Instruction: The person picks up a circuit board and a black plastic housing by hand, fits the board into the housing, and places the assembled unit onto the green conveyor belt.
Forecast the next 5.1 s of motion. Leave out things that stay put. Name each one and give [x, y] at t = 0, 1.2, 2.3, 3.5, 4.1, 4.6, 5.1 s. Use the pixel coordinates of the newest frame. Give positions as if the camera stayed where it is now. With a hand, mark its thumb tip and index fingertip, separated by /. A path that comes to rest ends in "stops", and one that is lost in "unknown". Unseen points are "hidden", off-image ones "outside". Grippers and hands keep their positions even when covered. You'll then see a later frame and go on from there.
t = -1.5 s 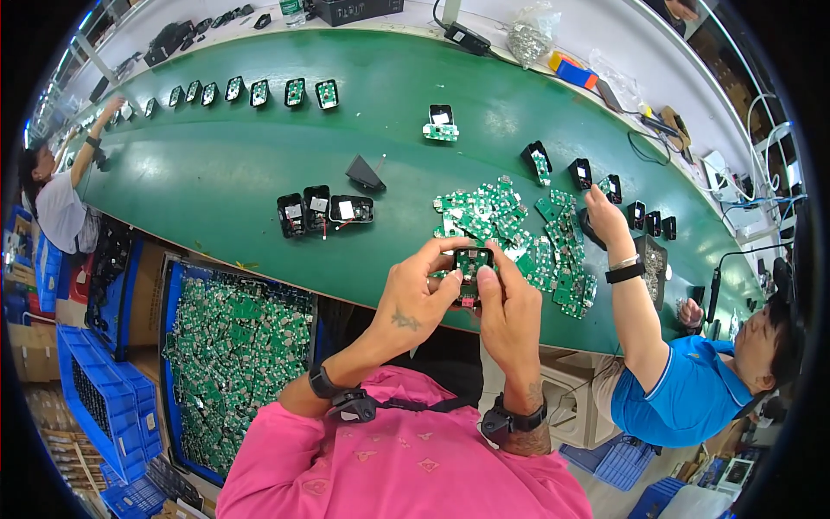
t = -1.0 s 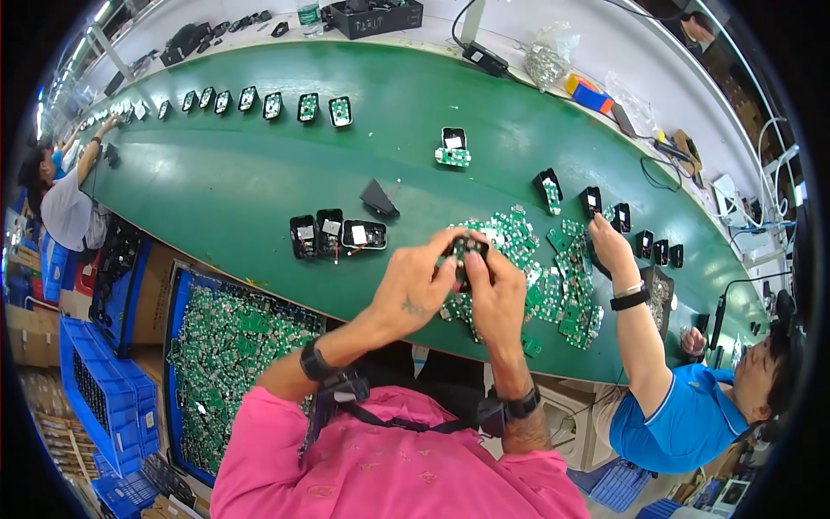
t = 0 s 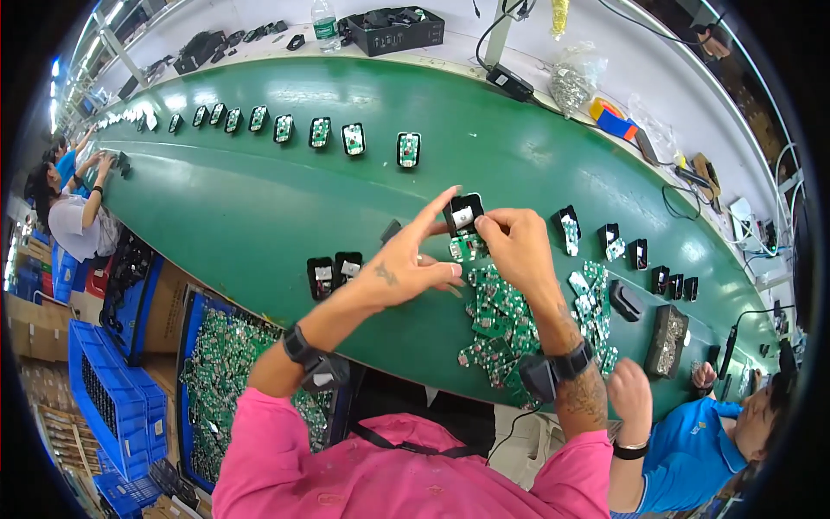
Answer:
black housing with green circuit board: [464, 221] [479, 366] [515, 397] [509, 407] [496, 415] [505, 407] [504, 391]
left hand: [455, 268]/[451, 195] [471, 362]/[473, 313] [488, 389]/[523, 348] [492, 418]/[509, 342] [486, 406]/[510, 353] [481, 392]/[509, 351] [485, 385]/[504, 344]
right hand: [484, 220]/[484, 224] [486, 362]/[483, 356] [519, 392]/[523, 387] [520, 388]/[516, 395] [503, 403]/[502, 406] [512, 384]/[517, 392] [517, 367]/[521, 369]

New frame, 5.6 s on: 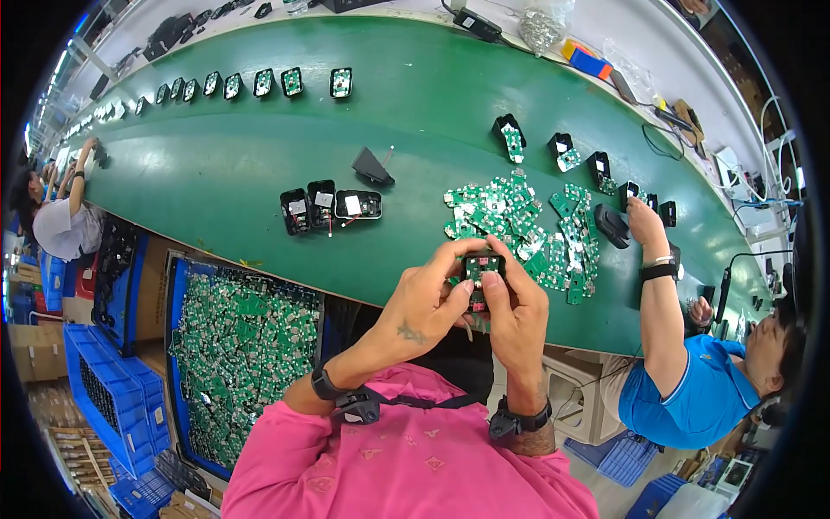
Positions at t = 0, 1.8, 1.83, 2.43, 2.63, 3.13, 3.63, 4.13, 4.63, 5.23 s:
black housing with green circuit board: [481, 280] [381, 90] stops
black housing with green circuit board: [510, 138] [445, 252] [449, 256] [459, 278] [452, 280] [458, 283] [461, 299] [443, 279] [467, 289] [473, 287]
left hand: [469, 286]/[479, 246] [436, 264]/[446, 212] [436, 269]/[447, 216] [451, 302]/[462, 241] [446, 301]/[453, 235] [461, 306]/[457, 235] [458, 315]/[479, 244] [436, 297]/[432, 239] [443, 284]/[439, 243] [456, 310]/[466, 262]
right hand: [488, 274]/[492, 238] [478, 258]/[481, 265] [479, 261]/[483, 267] [469, 299]/[466, 295] [482, 301]/[483, 299] [484, 311]/[486, 310] [487, 323]/[488, 318] [475, 295]/[482, 288] [460, 319]/[469, 321] [478, 299]/[483, 316]

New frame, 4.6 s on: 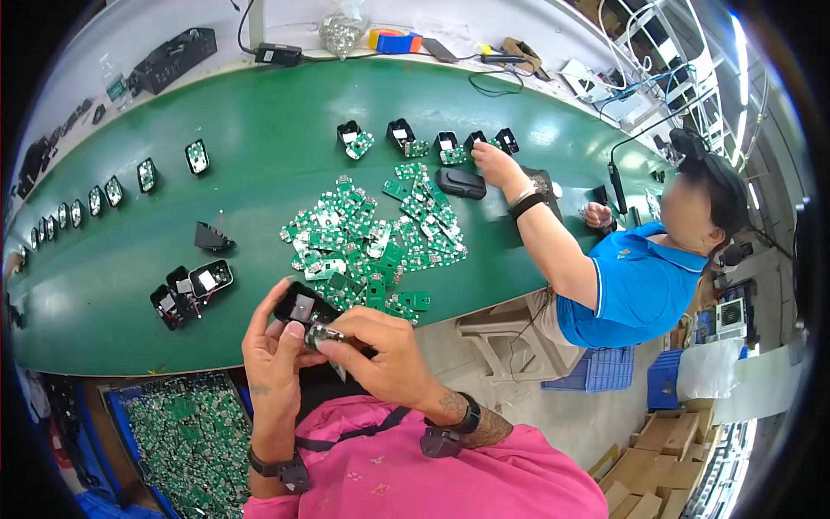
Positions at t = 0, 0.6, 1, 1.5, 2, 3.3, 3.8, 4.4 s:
black housing with green circuit board: [307, 315] [294, 308] [276, 316] [292, 308] [292, 302] [212, 144] stops
black housing with green circuit board: [353, 138] [353, 138] [353, 138] [353, 138] [353, 138] [332, 148] [292, 217] [296, 262]
left hand: [295, 319]/[283, 282] [329, 334]/[312, 288] [313, 337]/[302, 291] [318, 321]/[311, 284] [316, 312]/[311, 278] [339, 173]/[325, 134] [302, 240]/[298, 203] [315, 291]/[283, 232]
right hand: [324, 343]/[335, 341] [331, 318]/[346, 330] [325, 315]/[343, 319] [331, 302]/[339, 285] [329, 300]/[319, 268] [350, 149]/[353, 157] [339, 225]/[339, 214] [342, 282]/[343, 279]

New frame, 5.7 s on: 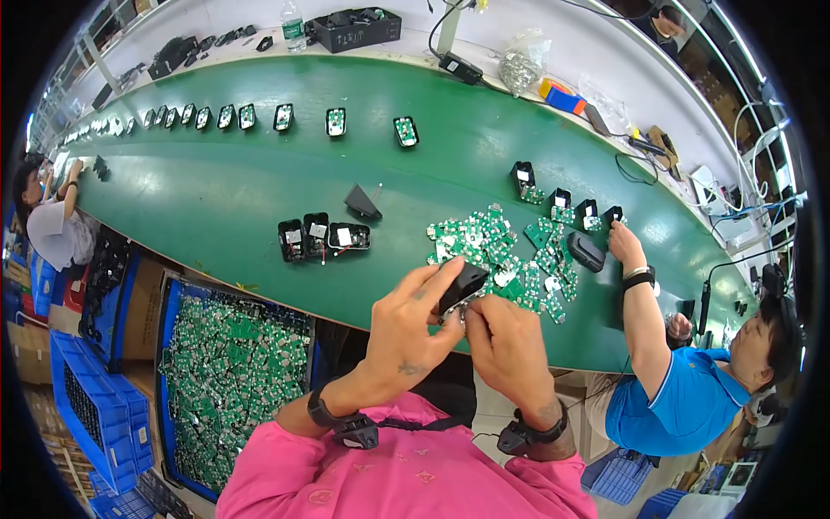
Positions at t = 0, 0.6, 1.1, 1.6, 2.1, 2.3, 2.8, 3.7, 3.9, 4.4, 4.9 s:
black housing with green circuit board: [463, 288] [454, 296] [472, 338] [457, 333] [462, 316] [457, 310] [469, 291] [428, 135] stops
black housing with green circuit board: [525, 180] [525, 180] [525, 180] [525, 180] [525, 180] [525, 180] [525, 180] [505, 176] [500, 170] [489, 217] [479, 257]
left hand: [449, 314]/[464, 256] [437, 296]/[444, 265] [462, 359]/[472, 300] [449, 332]/[460, 290] [447, 333]/[454, 288] [445, 318]/[450, 281] [454, 292]/[462, 260] [496, 201]/[506, 160] [495, 200]/[499, 153] [479, 237]/[492, 201] [470, 280]/[477, 235]
right hand: [473, 313]/[477, 313] [457, 319]/[464, 318] [480, 322]/[475, 336] [458, 336]/[465, 343] [466, 318]/[479, 333] [466, 311]/[477, 320] [473, 286]/[471, 257] [521, 194]/[523, 189] [514, 191]/[520, 188] [497, 229]/[502, 228] [493, 279]/[487, 279]

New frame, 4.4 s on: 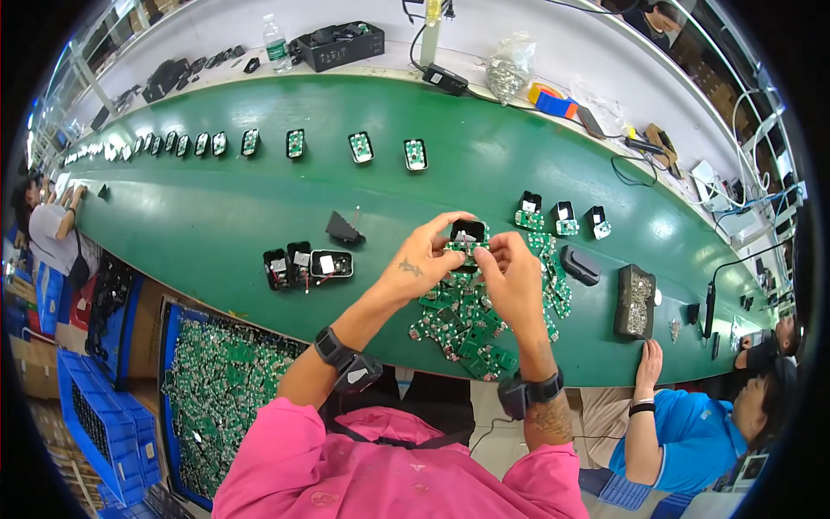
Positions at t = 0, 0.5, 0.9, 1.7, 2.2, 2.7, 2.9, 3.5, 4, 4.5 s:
black housing with green circuit board: [468, 241] [450, 287] [449, 314] [453, 318] [439, 326] [458, 360] [451, 367] [456, 358] [454, 354] [457, 342]
left hand: [463, 260]/[476, 221] [450, 307]/[456, 260] [445, 333]/[461, 276] [441, 335]/[466, 291] [424, 320]/[437, 291] [446, 364]/[451, 313] [445, 359]/[448, 316] [443, 362]/[455, 316] [446, 352]/[459, 315] [446, 342]/[461, 306]
right hand: [482, 250]/[488, 248] [473, 306]/[467, 306] [470, 335]/[473, 334] [464, 339]/[466, 336] [467, 343]/[472, 338] [455, 353]/[462, 367] [442, 365]/[452, 375] [463, 344]/[481, 357] [460, 340]/[471, 338] [464, 334]/[468, 297]

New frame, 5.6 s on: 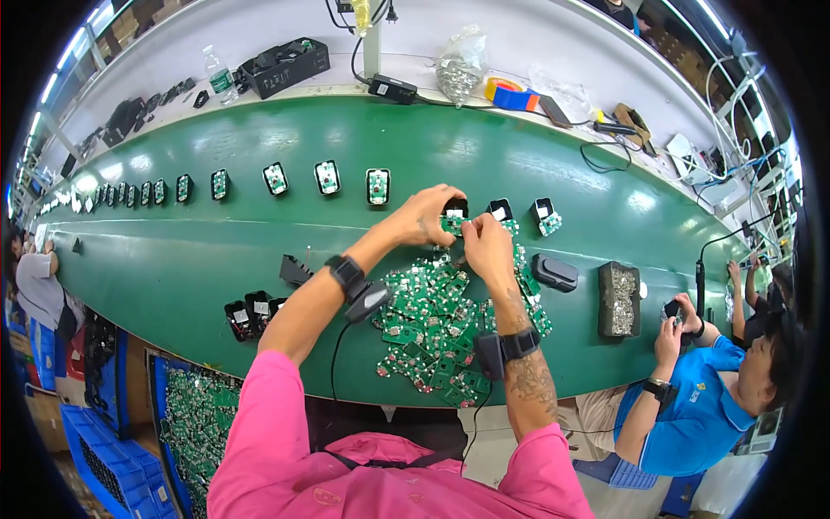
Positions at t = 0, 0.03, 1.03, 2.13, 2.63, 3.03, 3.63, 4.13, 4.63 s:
black housing with green circuit board: [454, 215] [455, 218] [405, 352] [408, 397] [410, 384] [405, 381] [435, 419] [429, 412] [433, 409]
left hand: [451, 238]/[463, 199] [452, 241]/[464, 200] [404, 363]/[395, 307] [404, 407]/[400, 344] [410, 394]/[404, 335] [399, 372]/[408, 331] [436, 418]/[441, 368] [421, 404]/[421, 366] [420, 407]/[422, 363]
right hand: [466, 225]/[477, 229] [468, 225]/[475, 230] [433, 370]/[432, 368] [435, 409]/[439, 410] [431, 397]/[440, 397] [435, 399]/[446, 396] [452, 405]/[451, 413] [441, 401]/[458, 410] [439, 390]/[465, 399]

